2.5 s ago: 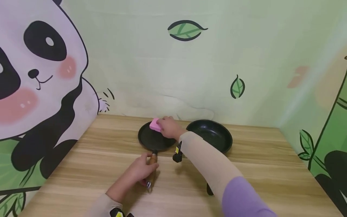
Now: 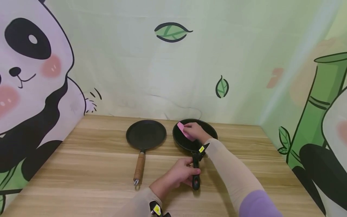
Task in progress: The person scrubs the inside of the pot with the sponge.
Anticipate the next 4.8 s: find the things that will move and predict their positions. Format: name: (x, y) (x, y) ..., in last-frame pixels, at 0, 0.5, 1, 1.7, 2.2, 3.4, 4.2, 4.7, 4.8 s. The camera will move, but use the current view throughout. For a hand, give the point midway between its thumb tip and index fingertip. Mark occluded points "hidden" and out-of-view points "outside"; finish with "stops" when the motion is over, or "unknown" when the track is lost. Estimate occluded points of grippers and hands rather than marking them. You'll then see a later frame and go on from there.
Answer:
pink sponge: (184, 130) (183, 136) (189, 144) (188, 143) (181, 132) (180, 128) (194, 144) (199, 146) (200, 146)
right hand: (181, 126) (180, 131) (185, 137) (184, 137) (179, 129) (178, 127) (187, 138) (197, 142) (197, 142)

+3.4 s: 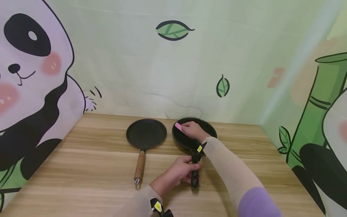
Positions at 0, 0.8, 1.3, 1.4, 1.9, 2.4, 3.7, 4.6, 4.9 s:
pink sponge: (180, 127) (194, 144) (200, 145) (201, 146) (207, 143) (207, 134) (208, 143) (204, 127) (200, 125)
right hand: (179, 126) (188, 138) (197, 141) (198, 141) (202, 140) (202, 133) (204, 142) (203, 129) (198, 126)

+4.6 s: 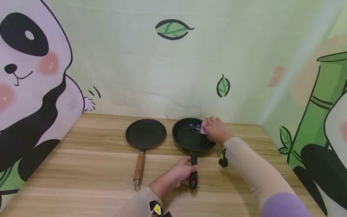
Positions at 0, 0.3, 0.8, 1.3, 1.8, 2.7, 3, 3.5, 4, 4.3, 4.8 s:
pink sponge: (204, 127) (200, 125) (189, 124) (181, 132) (187, 142) (184, 132) (183, 136) (185, 140) stops
right hand: (203, 129) (198, 126) (188, 125) (180, 132) (186, 141) (182, 131) (182, 135) (184, 140) stops

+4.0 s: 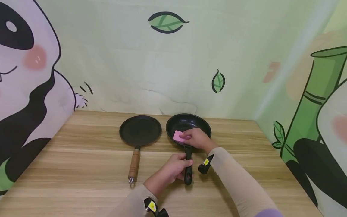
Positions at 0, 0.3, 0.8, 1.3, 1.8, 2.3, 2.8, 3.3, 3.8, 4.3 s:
pink sponge: (179, 137) (179, 137) (179, 135) (175, 131) (181, 127) (181, 130) (180, 136) (186, 129) (187, 134) (180, 137)
right hand: (179, 136) (179, 137) (178, 135) (174, 130) (180, 125) (180, 131) (179, 136) (184, 129) (185, 134) (179, 136)

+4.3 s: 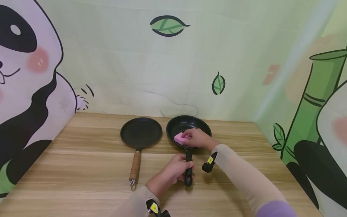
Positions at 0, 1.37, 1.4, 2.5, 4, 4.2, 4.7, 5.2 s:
pink sponge: (181, 139) (190, 132) (189, 131) (184, 137) (178, 136) (184, 140) (194, 135) (183, 130)
right hand: (179, 137) (188, 131) (188, 130) (183, 135) (177, 135) (182, 138) (190, 133) (182, 128)

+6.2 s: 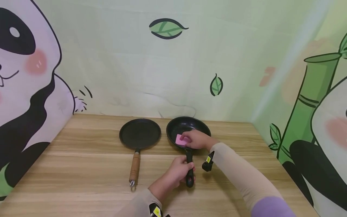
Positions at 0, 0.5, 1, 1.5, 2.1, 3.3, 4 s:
pink sponge: (182, 140) (182, 140) (178, 138) (184, 135) (186, 133) (228, 123) (224, 137)
left hand: (190, 159) (191, 158) (190, 158) (188, 157) (188, 155) (141, 116) (139, 118)
right hand: (180, 140) (180, 139) (177, 137) (183, 132) (183, 130) (221, 119) (219, 130)

